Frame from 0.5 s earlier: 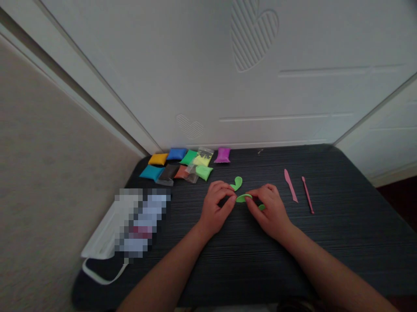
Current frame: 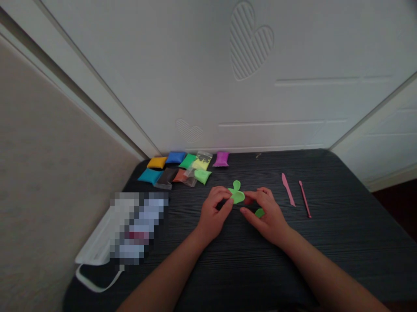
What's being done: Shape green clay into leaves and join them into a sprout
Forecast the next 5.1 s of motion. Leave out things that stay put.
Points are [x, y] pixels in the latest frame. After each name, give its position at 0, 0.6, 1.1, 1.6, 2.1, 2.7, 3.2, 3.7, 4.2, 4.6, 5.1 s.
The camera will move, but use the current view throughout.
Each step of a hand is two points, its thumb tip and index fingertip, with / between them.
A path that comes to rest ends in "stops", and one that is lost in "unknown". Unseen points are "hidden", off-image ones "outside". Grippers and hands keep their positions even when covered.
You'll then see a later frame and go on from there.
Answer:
green clay leaf: [238, 197] [244, 200] [242, 202] [242, 205] [241, 214] [241, 211] [241, 206] [242, 204] [241, 203] [240, 201] [240, 199]
left hand: [232, 200]/[235, 202] [239, 208]/[242, 209] [239, 207]/[238, 214] [240, 209]/[236, 219] [238, 209]/[234, 220] [240, 207]/[241, 209] [239, 205]/[240, 206] [239, 206]/[241, 202] [238, 204]/[239, 202] stops
right hand: [244, 210]/[243, 196] [248, 205]/[247, 208] [247, 206]/[248, 213] [247, 207]/[247, 212] [245, 211]/[249, 218] [244, 208]/[245, 213] [246, 205]/[243, 207] [246, 207]/[243, 205] stops

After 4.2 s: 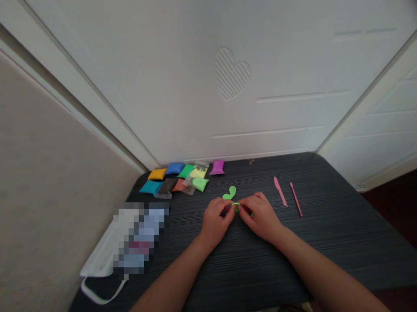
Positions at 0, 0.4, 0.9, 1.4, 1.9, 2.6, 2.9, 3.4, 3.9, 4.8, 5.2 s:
green clay leaf: [236, 206] [235, 205] [235, 202] [235, 204] [236, 205] [242, 199] [238, 202] stops
left hand: [234, 208]/[234, 206] [233, 209]/[235, 206] [231, 208]/[233, 207] [232, 209]/[234, 207] [233, 209]/[234, 209] [224, 201]/[226, 198] [234, 207]/[235, 208] [234, 208]/[236, 209] [234, 206]/[236, 209] [234, 205]/[236, 210] [230, 204]/[233, 208]
right hand: [241, 208]/[237, 207] [241, 208]/[237, 205] [241, 209]/[237, 206] [242, 209]/[238, 207] [241, 210]/[239, 210] [247, 199]/[243, 192] [243, 205]/[240, 199] [242, 208]/[239, 201] [240, 213]/[234, 203] [238, 213]/[232, 204] [241, 211]/[234, 202]

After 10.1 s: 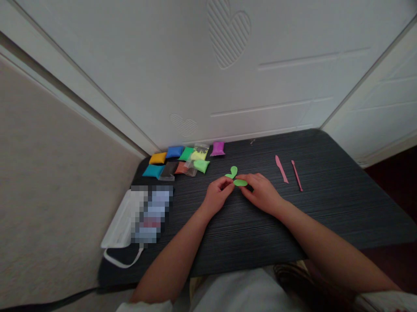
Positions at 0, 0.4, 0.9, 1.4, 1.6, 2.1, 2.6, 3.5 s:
green clay leaf: [240, 183] [240, 183] [241, 183] [235, 175] [240, 179] [239, 182] stops
left hand: [235, 185]/[235, 187] [235, 185]/[234, 186] [235, 184]/[234, 183] [229, 178]/[229, 177] [235, 183]/[235, 183] [235, 186]/[237, 184] [235, 187]/[237, 184] [236, 188]/[234, 190]

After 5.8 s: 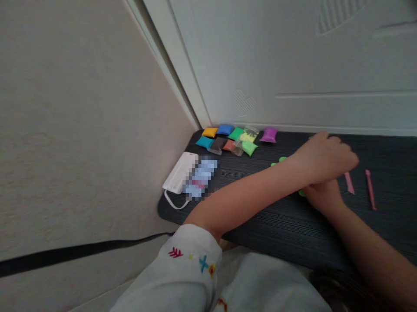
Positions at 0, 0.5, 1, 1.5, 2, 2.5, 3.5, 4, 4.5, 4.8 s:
green clay leaf: hidden hidden hidden hidden [301, 166] [295, 165] [292, 161] stops

